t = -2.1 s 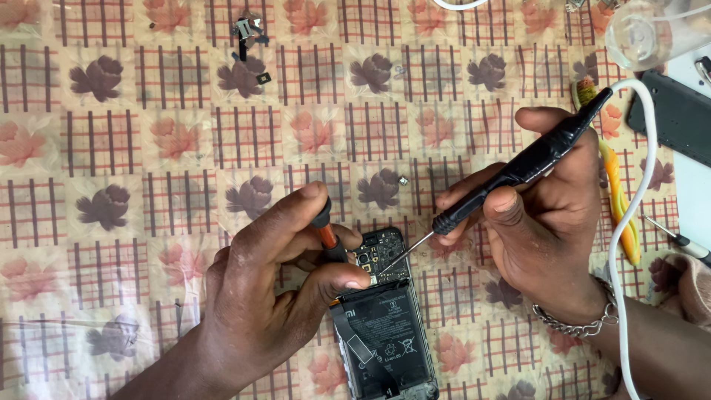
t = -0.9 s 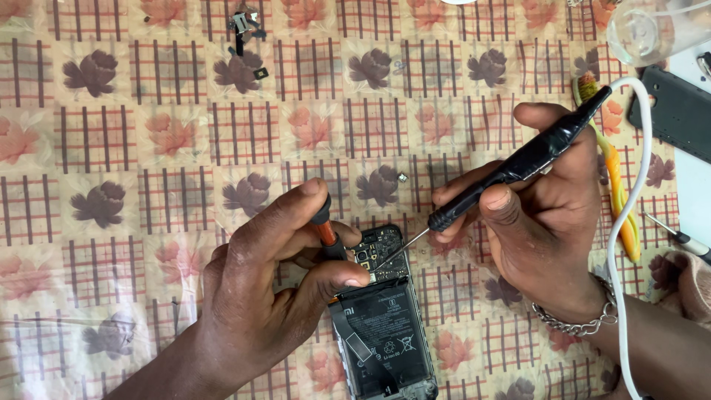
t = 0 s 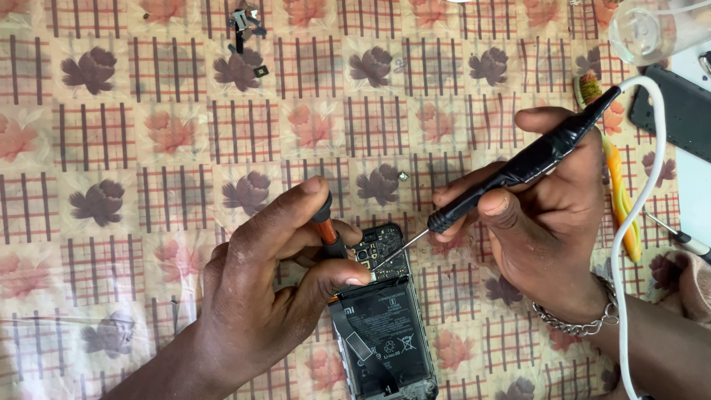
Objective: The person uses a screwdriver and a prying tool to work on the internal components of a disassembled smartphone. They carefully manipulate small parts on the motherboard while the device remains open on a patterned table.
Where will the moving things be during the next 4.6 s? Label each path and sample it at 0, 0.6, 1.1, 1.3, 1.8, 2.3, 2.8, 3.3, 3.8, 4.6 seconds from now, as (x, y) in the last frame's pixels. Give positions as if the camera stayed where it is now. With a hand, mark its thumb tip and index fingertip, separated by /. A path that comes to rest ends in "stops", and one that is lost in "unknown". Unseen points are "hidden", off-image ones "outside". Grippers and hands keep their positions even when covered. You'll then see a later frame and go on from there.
black taped soldering iron with white cord: (504, 177) (506, 180) (506, 182) (504, 178) (510, 187) (516, 199) (535, 263) (542, 268) (532, 264) (528, 266)
right hand: (495, 194)/(524, 129) (491, 195)/(511, 145) (494, 198)/(511, 130) (499, 196)/(516, 125) (492, 205)/(518, 134) (487, 223)/(515, 178) (471, 251)/(511, 254) (482, 250)/(509, 260) (472, 249)/(477, 244) (467, 251)/(474, 246)

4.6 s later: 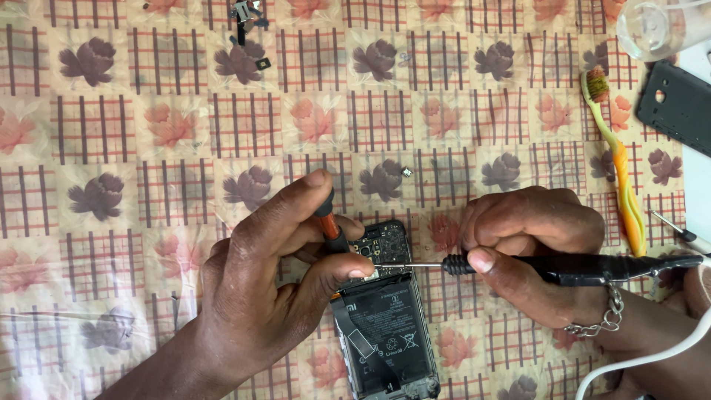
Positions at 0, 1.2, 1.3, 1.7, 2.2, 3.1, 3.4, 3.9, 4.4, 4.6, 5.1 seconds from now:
black taped soldering iron with white cord: (538, 267) (532, 253) (534, 255) (532, 257) (535, 267) (532, 262) (531, 259) (530, 259) (533, 258) stops
left hand: (359, 264)/(311, 180) (365, 264)/(317, 176) (355, 269)/(310, 189) (363, 268)/(316, 183) (361, 267)/(315, 186) (360, 266)/(318, 186) (359, 265)/(316, 185) (361, 267)/(318, 186) (354, 270)/(311, 194) (358, 269)/(315, 188) (354, 271)/(308, 194)
right hand: (475, 250)/(483, 245) (478, 236)/(487, 237) (478, 238)/(490, 239) (475, 244)/(481, 244) (478, 248)/(486, 243) (475, 245)/(482, 234) (479, 246)/(485, 240) (474, 244)/(482, 241) (475, 241)/(484, 239) (477, 241)/(487, 239) (484, 238)/(489, 231)

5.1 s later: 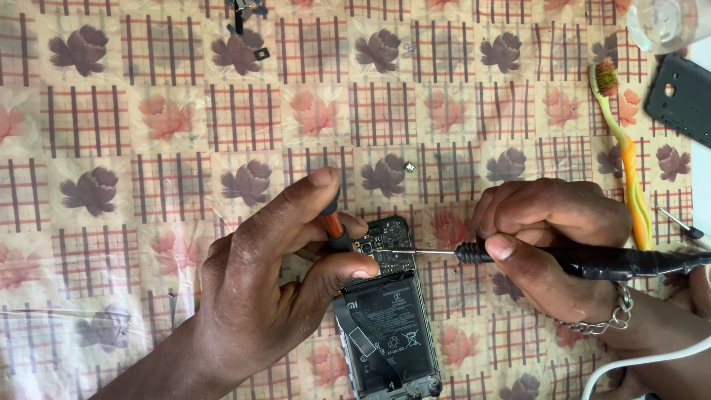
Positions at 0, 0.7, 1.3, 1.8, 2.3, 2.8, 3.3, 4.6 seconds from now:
black taped soldering iron with white cord: (549, 259) (545, 261) (544, 264) (551, 247) (542, 199) (602, 119) (603, 112) (542, 153)
orange and black screwdriver: (332, 224) (331, 223) (332, 223) (333, 221) (321, 217) (316, 220) (311, 225) hidden
left hand: (359, 269)/(312, 189) (362, 264)/(320, 181) (358, 268)/(311, 186) (358, 264)/(315, 184) (354, 252)/(296, 172) (351, 258)/(292, 180) (338, 256)/(283, 181) (322, 247)/(340, 211)
right hand: (493, 236)/(499, 228) (484, 238)/(493, 237) (485, 238)/(494, 235) (501, 224)/(508, 220) (518, 214)/(495, 180) (620, 118)/(580, 104) (599, 121)/(581, 106) (539, 180)/(693, 55)

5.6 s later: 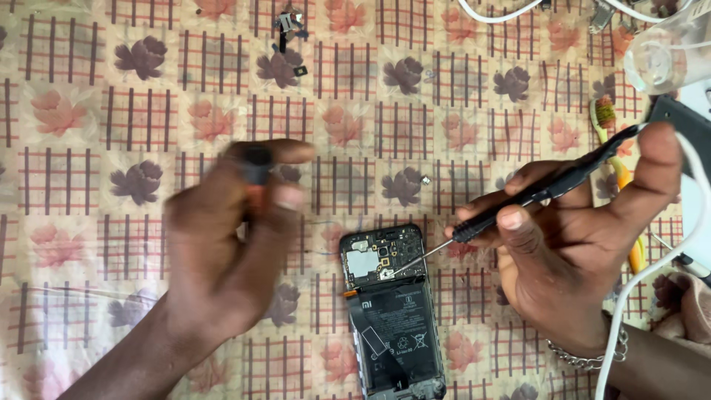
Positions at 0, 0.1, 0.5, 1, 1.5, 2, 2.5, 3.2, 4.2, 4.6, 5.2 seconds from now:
black taped soldering iron with white cord: (528, 197) (520, 200) (500, 214) (502, 221) (502, 229) (502, 230) (501, 233) (508, 249) (511, 263) (515, 273) (511, 268)
orange and black screwdriver: (257, 191) (207, 182) (270, 219) (284, 218) (276, 222) (278, 224) (295, 238) (300, 253) stops
left hand: (291, 180)/(310, 158) (246, 175)/(274, 152) (298, 210)/(329, 209) (321, 203)/(314, 235) (314, 196)/(318, 210) (316, 214)/(320, 202) (342, 221)/(334, 215) (348, 233)/(343, 206) stops
right hand: (513, 215)/(648, 139) (503, 218)/(626, 139) (495, 229)/(622, 152) (485, 238)/(570, 156) (482, 244)/(578, 160) (482, 240)/(604, 162) (486, 252)/(508, 204) (488, 266)/(500, 249) (479, 282)/(504, 254) (486, 285)/(502, 247) (466, 295)/(474, 252)

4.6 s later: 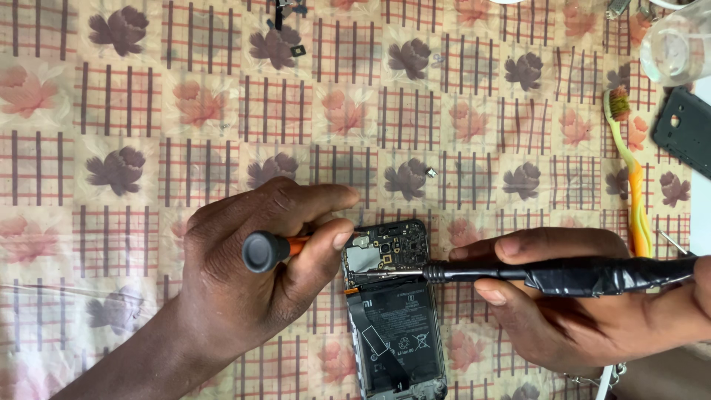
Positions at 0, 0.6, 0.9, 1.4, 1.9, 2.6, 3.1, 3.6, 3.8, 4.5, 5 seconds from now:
right hand: (491, 284)/(513, 246) (469, 294)/(485, 251) (488, 288)/(509, 255) (482, 290)/(506, 263) (487, 282)/(511, 254) (484, 288)/(516, 265) (497, 298)/(516, 269) (493, 289)/(533, 242) (511, 313)/(499, 263) (519, 293)/(525, 255) (523, 268)/(492, 281)

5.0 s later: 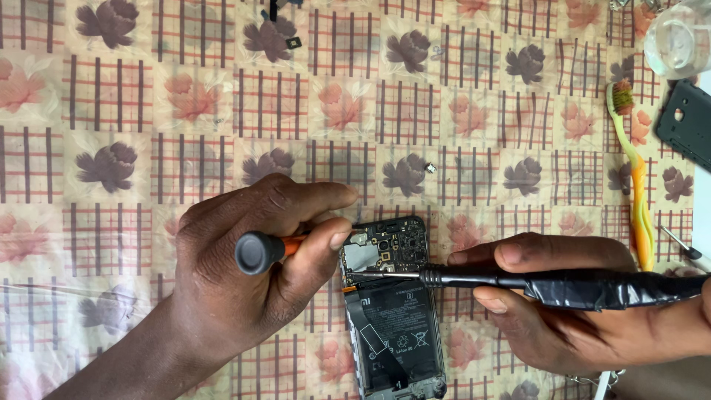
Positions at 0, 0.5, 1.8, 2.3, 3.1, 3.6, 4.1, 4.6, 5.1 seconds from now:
black taped soldering iron with white cord: (526, 283) (526, 283) (563, 175) (557, 159) (588, 171) (583, 177) (582, 181) (592, 193) (590, 202)
orange and black screwdriver: (290, 244) (289, 245) (283, 250) (282, 262) (281, 262) (288, 278) (294, 294) (293, 290) (291, 288)
left hand: (349, 225)/(344, 196) (349, 225)/(341, 196) (344, 227)/(334, 203) (346, 235)/(339, 197) (346, 243)/(334, 202) (358, 260)/(348, 210) (364, 284)/(356, 231) (364, 282)/(357, 227) (360, 270)/(353, 225)
right hand: (524, 265)/(493, 278) (499, 294)/(518, 251) (578, 184)/(710, 99) (569, 161)/(694, 80) (588, 176)/outside (579, 185)/outside (573, 192)/outside (570, 202)/outside (575, 214)/outside

